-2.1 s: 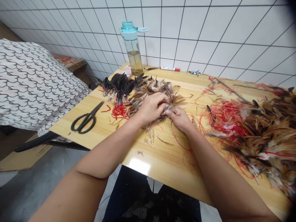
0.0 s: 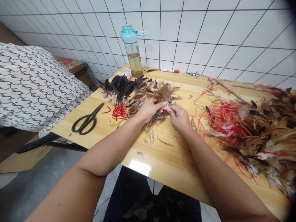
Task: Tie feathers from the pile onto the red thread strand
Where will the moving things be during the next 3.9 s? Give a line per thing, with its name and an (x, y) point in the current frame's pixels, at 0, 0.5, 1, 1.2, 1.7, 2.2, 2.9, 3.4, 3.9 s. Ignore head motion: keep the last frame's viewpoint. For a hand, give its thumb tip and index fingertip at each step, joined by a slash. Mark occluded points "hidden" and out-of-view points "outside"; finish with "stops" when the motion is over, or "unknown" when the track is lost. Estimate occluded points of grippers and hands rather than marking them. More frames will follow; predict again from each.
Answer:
left hand: (171, 103)/(165, 107) (169, 101)/(164, 105) (170, 103)/(166, 107) (171, 104)/(166, 108) (170, 104)/(165, 107) (171, 106)/(166, 108) (174, 106)/(171, 107) (171, 112)/(167, 115) (170, 105)/(166, 107)
right hand: (167, 108)/(165, 111) (165, 108)/(165, 111) (166, 107)/(166, 112) (164, 109)/(165, 114) (165, 109)/(164, 110) (164, 110)/(164, 113) (169, 110)/(166, 113) (167, 110)/(169, 117) (167, 107)/(166, 111)

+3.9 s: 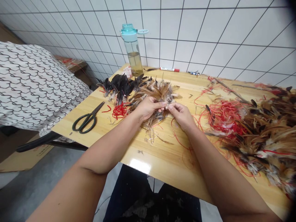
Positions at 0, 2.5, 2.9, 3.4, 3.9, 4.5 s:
small bunch of brown feathers: (165, 96) hidden hidden (193, 89) (191, 89) (174, 95)
left hand: (170, 104)/(166, 106) (167, 106)/(171, 105) (169, 110)/(173, 108) (173, 105)/(177, 108) (174, 100)/(171, 100) (172, 100)/(169, 100)

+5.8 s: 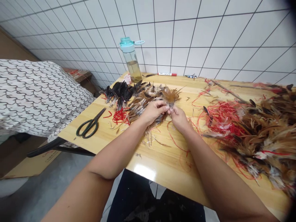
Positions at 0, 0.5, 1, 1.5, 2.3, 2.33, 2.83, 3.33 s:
small bunch of brown feathers: (171, 99) (169, 101) (168, 99) (167, 99) (181, 94) (181, 94) (181, 94) (171, 98)
left hand: (172, 108)/(170, 110) (171, 110)/(170, 110) (172, 107)/(169, 105) (171, 108)/(168, 108) (165, 102)/(166, 99) (164, 101)/(165, 98) (168, 106)/(171, 104) (173, 107)/(171, 109)
right hand: (169, 109)/(170, 114) (171, 113)/(169, 113) (168, 111)/(168, 112) (167, 110)/(166, 115) (177, 102)/(176, 110) unknown

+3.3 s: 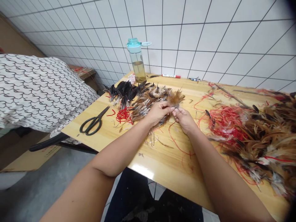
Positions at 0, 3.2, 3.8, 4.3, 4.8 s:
small bunch of brown feathers: (176, 100) (192, 96) (192, 96) (186, 97) (177, 100)
left hand: (177, 109)/(175, 110) (181, 120)/(183, 120) (182, 119)/(181, 121) (172, 107)/(175, 108) (173, 108)/(172, 110)
right hand: (173, 108)/(174, 114) (190, 100)/(185, 109) (189, 100)/(185, 109) (182, 104)/(179, 112) (174, 107)/(173, 113)

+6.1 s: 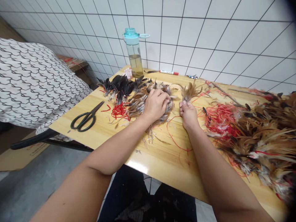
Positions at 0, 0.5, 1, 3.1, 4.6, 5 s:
left hand: (167, 100)/(169, 100) (169, 109)/(168, 108) (166, 98)/(166, 99) (174, 110)/(173, 111) (170, 109)/(170, 110) (170, 111)/(170, 113)

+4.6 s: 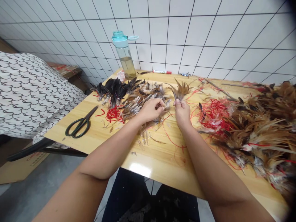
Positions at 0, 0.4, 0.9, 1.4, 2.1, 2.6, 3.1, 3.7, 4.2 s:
small bunch of brown feathers: (181, 91) (181, 91) (178, 92) (176, 94) (167, 97) (180, 90) (178, 92) (172, 95) (166, 97)
left hand: (163, 109)/(163, 109) (163, 110)/(164, 112) (161, 110)/(163, 112) (160, 110)/(161, 111) (157, 105)/(156, 105) (165, 107)/(165, 107) (169, 115)/(168, 116) (162, 106)/(164, 107) (161, 104)/(162, 105)
right hand: (177, 98)/(174, 105) (177, 98)/(174, 105) (175, 99)/(171, 105) (173, 101)/(171, 107) (166, 105)/(164, 110) (176, 96)/(174, 104) (175, 98)/(173, 106) (169, 103)/(169, 109) (164, 105)/(164, 111)

